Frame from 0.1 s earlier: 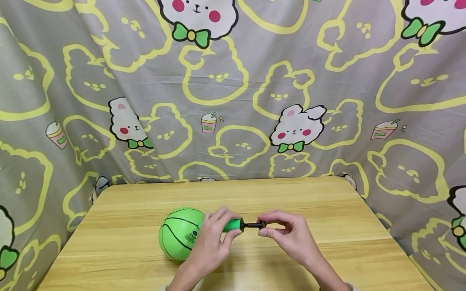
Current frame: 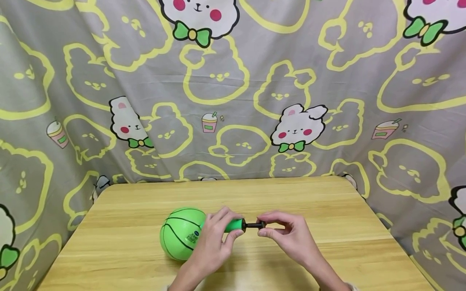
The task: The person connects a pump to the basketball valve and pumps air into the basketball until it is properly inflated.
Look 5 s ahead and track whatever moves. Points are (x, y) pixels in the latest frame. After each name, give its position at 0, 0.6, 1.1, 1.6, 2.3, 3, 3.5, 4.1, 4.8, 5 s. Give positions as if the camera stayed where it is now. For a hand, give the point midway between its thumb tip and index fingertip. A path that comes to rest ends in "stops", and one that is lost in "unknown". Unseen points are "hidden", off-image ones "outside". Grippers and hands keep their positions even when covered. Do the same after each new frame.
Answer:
small green basketball: (183, 234) (186, 234) (186, 233) (183, 233) (183, 233) (184, 233) (185, 235) (198, 230) (203, 230) (202, 230)
green hand pump with black plunger: (233, 226) (236, 227) (234, 225) (229, 221) (230, 222) (234, 226) (238, 226) (246, 222) (250, 230) (250, 230)
left hand: (245, 227) (249, 230) (246, 227) (240, 223) (241, 223) (246, 228) (250, 228) (210, 223) (215, 224) (214, 224)
right hand: (258, 228) (255, 233) (267, 230) (286, 225) (280, 224) (255, 228) (257, 228) (268, 222) (250, 232) (247, 232)

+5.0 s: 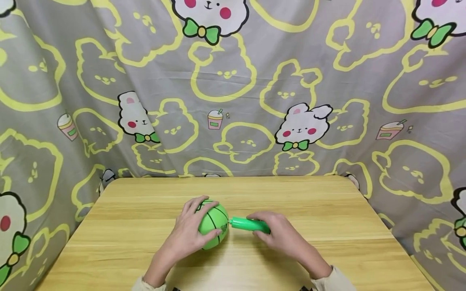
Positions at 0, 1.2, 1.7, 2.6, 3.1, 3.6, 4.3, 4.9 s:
right hand: (251, 228) (231, 226) (232, 227) stops

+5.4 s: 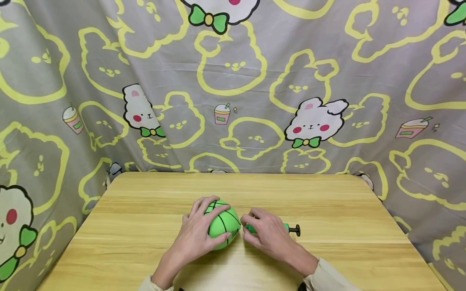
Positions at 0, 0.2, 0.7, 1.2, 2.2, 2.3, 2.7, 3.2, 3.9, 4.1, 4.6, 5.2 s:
green hand pump with black plunger: (271, 229) (272, 230) (273, 230) (275, 231) (290, 224) (290, 223) (290, 226) (289, 229) (285, 232) stops
left hand: (231, 223) (232, 224) (232, 224) (233, 225) (229, 221) (229, 219) (225, 216) stops
right hand: (245, 229) (245, 230) (246, 231) (250, 232) (272, 217) (273, 215) (274, 220) (274, 224) (278, 227) stops

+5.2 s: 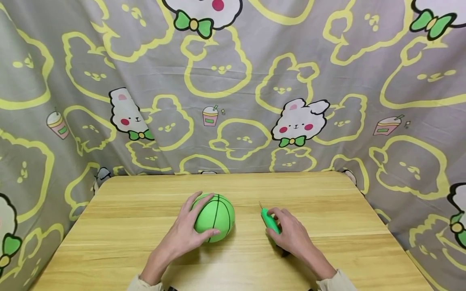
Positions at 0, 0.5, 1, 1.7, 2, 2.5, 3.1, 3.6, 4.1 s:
green hand pump with black plunger: (273, 227) (273, 226) (272, 226) (269, 227) (269, 227) (268, 226) (267, 227) (262, 229) (262, 231)

